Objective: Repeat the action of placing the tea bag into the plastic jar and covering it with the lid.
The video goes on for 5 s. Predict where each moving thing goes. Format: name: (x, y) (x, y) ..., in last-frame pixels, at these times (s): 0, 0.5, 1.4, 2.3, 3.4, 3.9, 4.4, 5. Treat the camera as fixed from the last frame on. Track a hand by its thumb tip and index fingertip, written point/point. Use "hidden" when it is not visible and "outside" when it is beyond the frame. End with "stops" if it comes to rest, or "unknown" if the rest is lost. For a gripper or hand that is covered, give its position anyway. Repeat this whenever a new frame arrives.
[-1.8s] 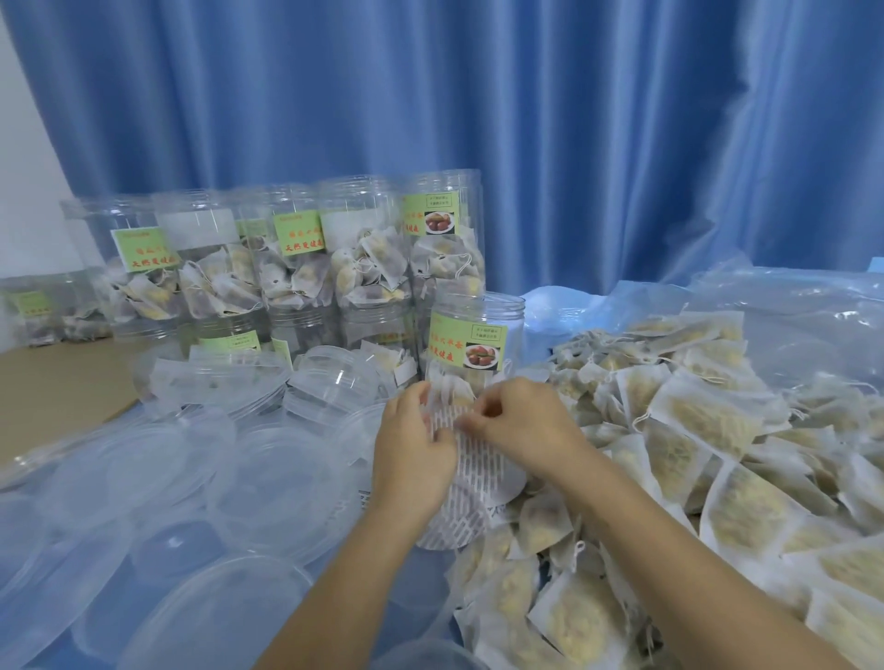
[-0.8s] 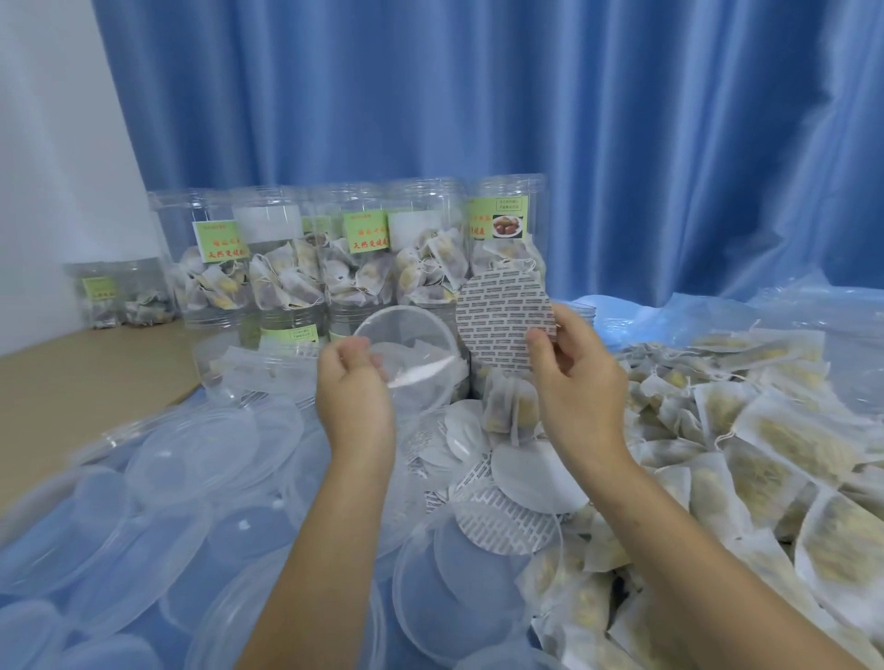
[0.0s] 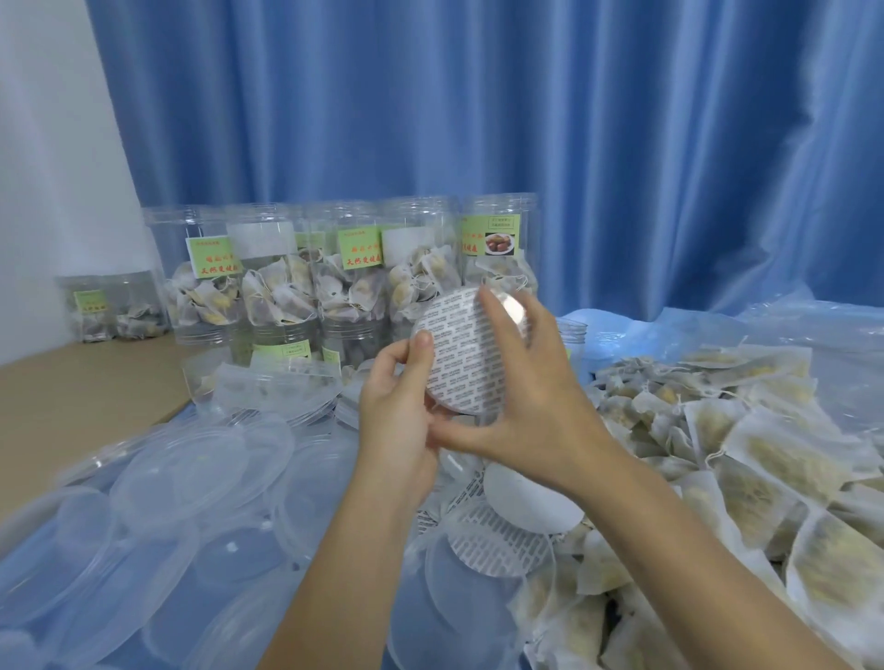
clear tea jar with green label: (559, 356) (559, 356) (521, 306) (432, 396) (426, 393) (435, 384) (449, 378) (311, 267)
round printed seal liner: (470, 351) (605, 311) (587, 319) (499, 380) (496, 377) (495, 362) (496, 327) (323, 163)
clear plastic screw lid: (467, 354) (605, 313) (587, 320) (497, 382) (493, 379) (491, 364) (493, 329) (324, 171)
left hand: (431, 333)/(443, 338) (531, 349)/(494, 320) (548, 363)/(491, 254) (467, 463)/(440, 326) (464, 447)/(441, 319) (483, 447)/(457, 311) (467, 389)/(428, 310) (349, 330)/(306, 257)
right hand: (420, 423)/(475, 290) (606, 294)/(639, 278) (605, 276)/(590, 272) (496, 446)/(470, 316) (471, 444)/(455, 303) (446, 397)/(460, 289) (438, 326)/(491, 256) (280, 273)/(356, 222)

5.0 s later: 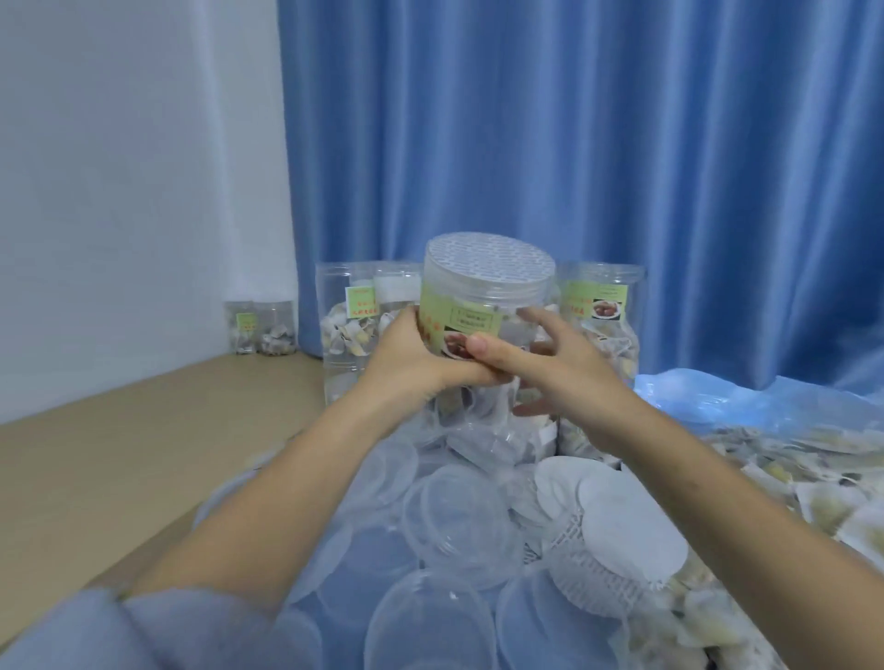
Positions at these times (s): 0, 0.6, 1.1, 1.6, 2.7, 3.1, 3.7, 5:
clear tea jar with green label: (483, 338) (86, 415) (225, 376) (258, 323) hidden hidden hidden hidden
round printed seal liner: (489, 258) (91, 336) (223, 333) (256, 298) hidden hidden hidden hidden
clear plastic screw lid: (489, 264) (92, 341) (224, 336) (256, 300) hidden hidden hidden hidden
clear tea jar with green label: (601, 322) (601, 322) (601, 322) (601, 322) (601, 322) (608, 313) (582, 414) (514, 446)
left hand: (501, 385)/(466, 323) (97, 451)/(98, 406) (185, 437)/(172, 384) (239, 393)/(251, 356) (598, 357)/(567, 322) (604, 354)/(575, 321) (569, 439)/(549, 388) (544, 465)/(493, 412)
right hand: (477, 348)/(504, 299) (16, 409)/(128, 388) (239, 389)/(269, 378) (247, 378)/(248, 366) (589, 323)/(657, 264) (592, 309)/(625, 273) (560, 423)/(614, 374) (575, 502)/(584, 461)

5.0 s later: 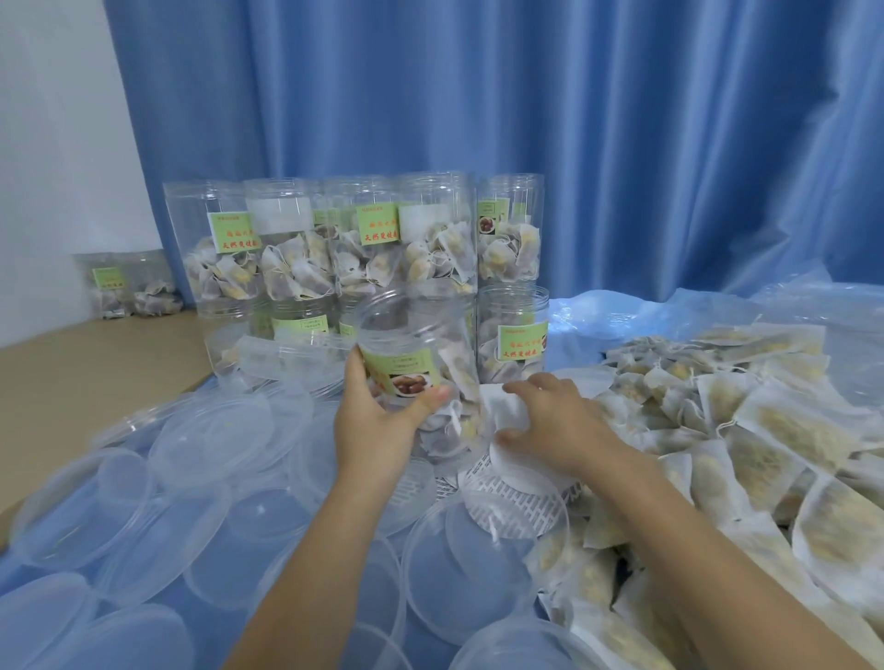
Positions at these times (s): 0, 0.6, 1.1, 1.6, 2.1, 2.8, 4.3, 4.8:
clear tea jar with green label: (420, 376) (436, 360) (455, 379) (447, 378) (453, 383) (432, 380) (459, 327) (459, 327)
white tea bag: hidden hidden hidden (590, 372) (549, 269) hidden hidden hidden
round printed seal liner: (525, 456) (525, 456) (525, 456) (525, 456) (525, 456) (539, 439) (533, 383) (476, 376)
clear plastic screw lid: hidden hidden hidden hidden hidden hidden (472, 411) (443, 407)
left hand: (453, 392)/(394, 341) (448, 388)/(403, 334) (470, 404)/(419, 342) (463, 403)/(417, 347) (469, 416)/(422, 343) (446, 391)/(391, 346) (453, 375)/(460, 381) (403, 368)/(429, 377)
right hand: (491, 427)/(501, 385) (580, 441)/(578, 406) (624, 409)/(597, 386) (591, 350)/(581, 339) (595, 269)/(588, 263) (541, 425)/(569, 397) (520, 372)/(518, 369) (479, 367)/(490, 319)

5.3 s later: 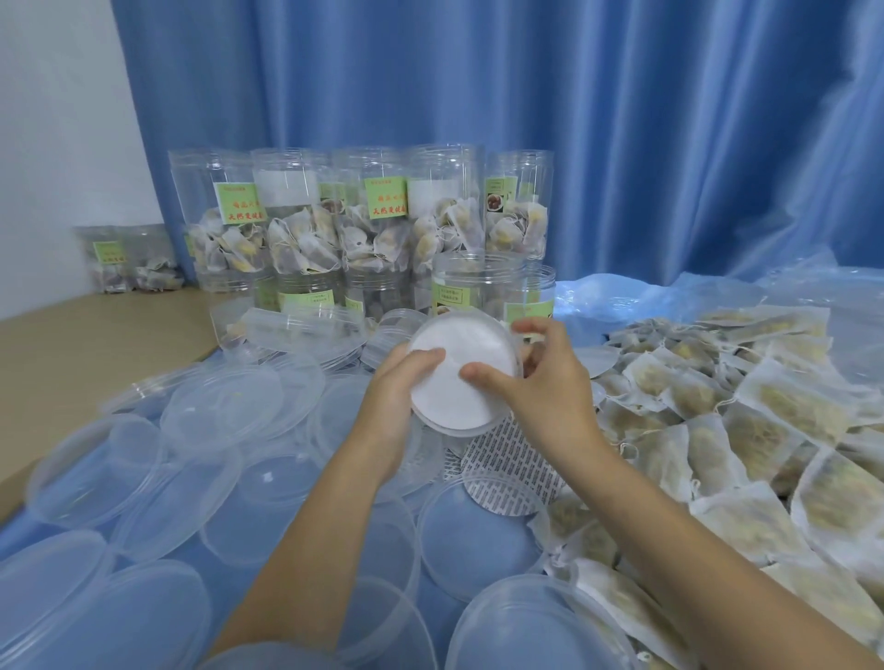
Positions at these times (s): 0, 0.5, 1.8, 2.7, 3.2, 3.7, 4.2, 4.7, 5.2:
clear tea jar with green label: (472, 301) (473, 322) (478, 297) (487, 334) (475, 320) (509, 297) (85, 227) outside (81, 261)
round printed seal liner: (463, 373) (528, 249) (561, 257) (554, 282) (550, 296) (554, 229) (128, 112) outside (104, 225)
clear plastic screw lid: (464, 374) (533, 253) (553, 267) (563, 333) (540, 302) (546, 239) (170, 142) outside (127, 232)
left hand: (438, 349)/(447, 343) (485, 378)/(444, 318) (410, 316)/(422, 323) (408, 311)/(436, 313) (386, 307)/(416, 319) (439, 347)/(422, 282) (208, 332)/(182, 279) outside (101, 356)/(51, 319)
right hand: (459, 364)/(502, 322) (541, 258)/(529, 236) (580, 248)/(549, 251) (589, 271)/(553, 299) (553, 280)/(547, 256) (493, 327)/(527, 280) (107, 267)/(239, 206) outside (105, 308)/(138, 294)

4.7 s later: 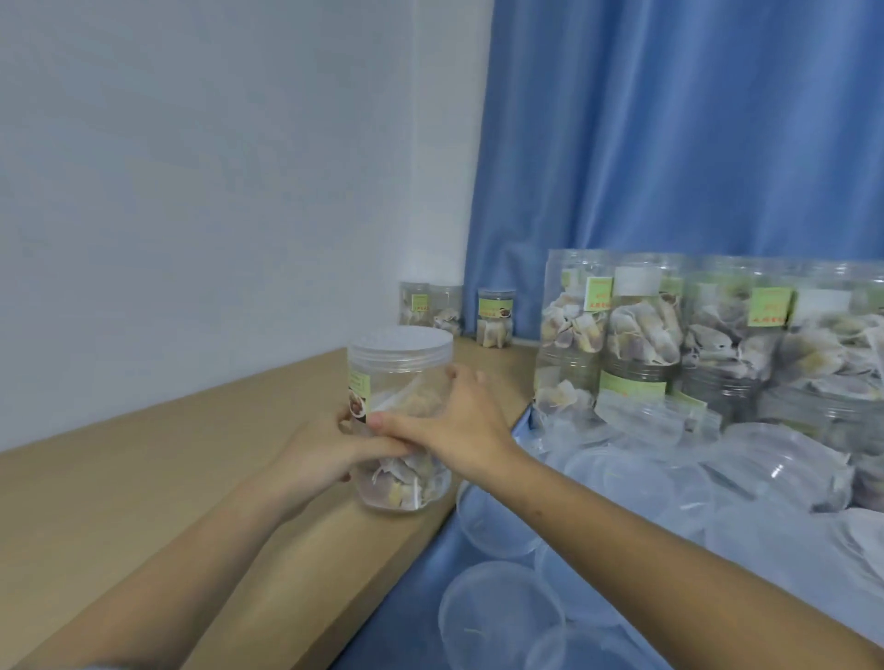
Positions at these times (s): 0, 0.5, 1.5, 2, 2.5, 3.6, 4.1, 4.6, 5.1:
clear tea jar with green label: (401, 420) (501, 336) hidden hidden hidden hidden hidden hidden hidden
round printed seal liner: (401, 338) (505, 304) hidden hidden hidden hidden hidden hidden hidden
clear plastic screw lid: (401, 345) (505, 307) hidden hidden hidden hidden hidden hidden hidden
clear tea jar with white label back: (833, 332) (833, 332) (833, 332) (833, 332) outside outside outside outside (875, 507)
left hand: (416, 450)/(407, 424) (475, 402)/(439, 364) outside outside/(789, 330) outside/(820, 315) outside/(811, 460) outside/(813, 462) outside/(833, 461) outside/(790, 469)
right hand: (367, 418)/(437, 364) (482, 365)/(495, 355) (845, 339)/(833, 307) (877, 344)/outside (867, 344)/outside outside outside outside outside

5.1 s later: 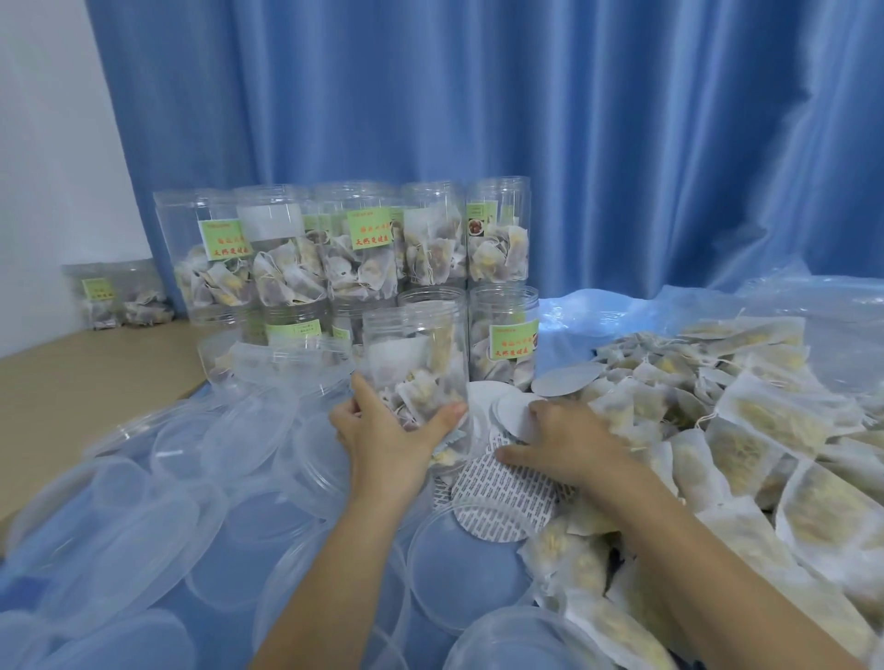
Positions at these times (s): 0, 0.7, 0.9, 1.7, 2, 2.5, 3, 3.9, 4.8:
clear tea jar with white label back: (417, 384) (405, 369) (397, 356) (389, 352) (389, 356) (432, 381) (426, 386) (445, 417) (445, 417)
white tea bag: (442, 343) (417, 323) (393, 318) (378, 334) (376, 334) (413, 353) (412, 351) hidden hidden
round printed seal liner: hidden hidden hidden hidden hidden (545, 321) (531, 328) (444, 330) (515, 289)
clear plastic screw lid: hidden hidden hidden hidden hidden (523, 348) (504, 340) (450, 368) (515, 289)
left hand: (465, 407)/(373, 372) (452, 404)/(367, 372) (446, 395)/(358, 366) (444, 392)/(351, 361) (446, 396)/(344, 352) (472, 424)/(389, 373) (454, 386)/(377, 336) (396, 330)/(425, 339) (427, 340)/(422, 358)
right hand: (498, 447)/(534, 427) (496, 389)/(494, 372) (512, 405)/(492, 376) (466, 398)/(486, 384) (485, 368)/(488, 369) (541, 304)/(548, 296) (549, 279)/(546, 294) (433, 364)/(416, 323) (485, 322)/(534, 252)

